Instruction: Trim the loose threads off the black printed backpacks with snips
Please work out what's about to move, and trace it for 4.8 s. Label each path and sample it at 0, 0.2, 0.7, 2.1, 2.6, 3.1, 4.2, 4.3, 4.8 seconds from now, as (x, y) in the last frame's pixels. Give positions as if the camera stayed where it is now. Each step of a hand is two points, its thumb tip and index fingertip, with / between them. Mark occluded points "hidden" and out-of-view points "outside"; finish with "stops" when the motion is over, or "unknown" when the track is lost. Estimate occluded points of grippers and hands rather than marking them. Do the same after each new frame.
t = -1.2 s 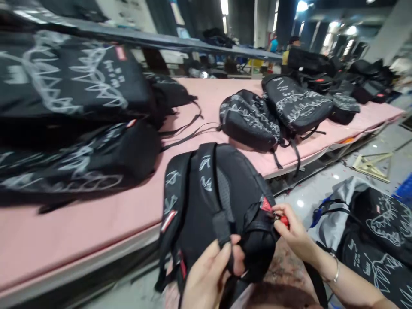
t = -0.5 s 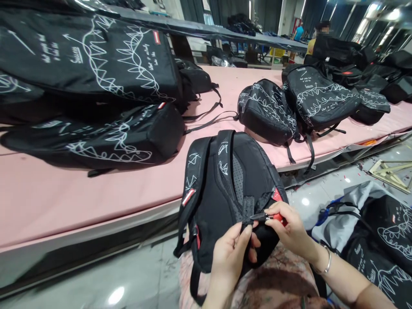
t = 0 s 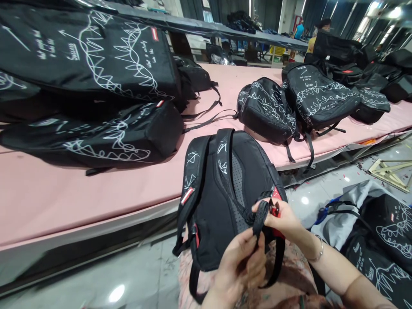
black backpack with white print: (232, 199) (232, 199) (231, 200) (231, 198) (234, 192) (201, 125) (195, 113) (196, 113) (199, 113)
red-handled thread snips: (275, 215) (274, 213) (272, 208) (283, 184) (276, 171) (259, 177) (262, 193) (261, 190) (255, 187)
left hand: (255, 236)/(262, 242) (256, 228)/(257, 223) (247, 225)/(249, 221) unknown
right hand: (259, 218)/(260, 209) (256, 206)/(263, 208) (267, 207)/(263, 201) (276, 187)/(274, 175) (267, 174)/(263, 173) (252, 174)/(257, 156) (246, 167)/(236, 177) (245, 161)/(236, 178) (241, 156)/(231, 177)

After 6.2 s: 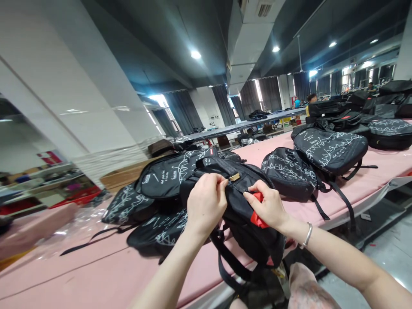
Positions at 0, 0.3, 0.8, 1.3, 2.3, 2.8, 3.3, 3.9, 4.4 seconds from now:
black backpack with white print: (238, 206) (239, 208) (238, 207) (238, 209) (240, 201) (242, 204) (244, 207) (231, 228) (221, 246)
red-handled thread snips: (257, 210) (257, 209) (255, 209) (254, 210) (249, 207) (272, 195) (289, 187) (248, 204) (245, 232)
left hand: (224, 180)/(225, 185) (238, 189)/(227, 185) (224, 182)/(224, 189) (230, 192)/(223, 190) (226, 182)/(226, 189) unknown
right hand: (246, 195)/(249, 194) (246, 193)/(248, 191) (245, 193)/(247, 192) (244, 193)/(247, 192) (236, 193)/(242, 190) unknown

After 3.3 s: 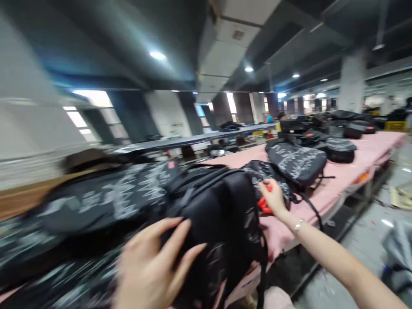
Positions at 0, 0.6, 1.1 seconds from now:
black backpack with white print: (212, 236) (196, 268) (180, 299)
red-handled thread snips: (264, 204) (220, 231) (215, 270)
left hand: (201, 241)/(196, 223) (150, 262)/(134, 236) (125, 272)/(137, 249)
right hand: (259, 184)/(260, 184) (194, 220)/(193, 211) (200, 276)/(190, 255)

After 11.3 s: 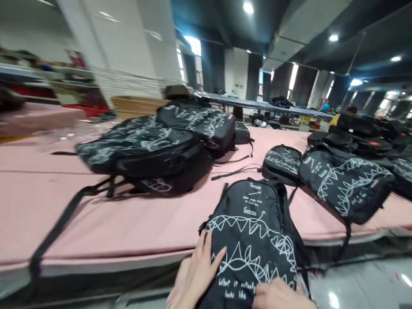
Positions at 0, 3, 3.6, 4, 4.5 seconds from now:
black backpack with white print: (251, 245) (258, 224) (257, 225) stops
red-handled thread snips: hidden outside (315, 302) (310, 290) (310, 290)
left hand: (222, 248)/(212, 232) (299, 265)/(296, 267) (296, 261)/(296, 267) stops
right hand: outside (319, 304)/(307, 304) (309, 297)/(309, 291) (306, 288)/(305, 286) (305, 288)/(303, 283)

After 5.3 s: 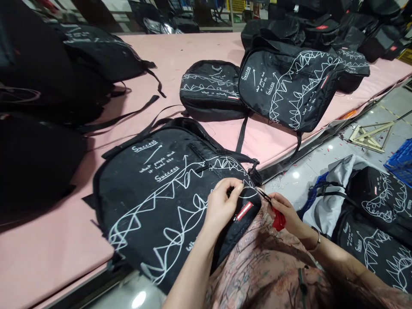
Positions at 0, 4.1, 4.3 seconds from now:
black backpack with white print: (174, 199) (161, 198) (173, 213)
red-handled thread snips: (276, 215) (292, 201) (279, 243)
left hand: (240, 186)/(241, 190) (265, 230)/(266, 226) (219, 234)/(224, 231)
right hand: (271, 201)/(268, 201) (296, 174)/(289, 177) (273, 211)/(264, 214)

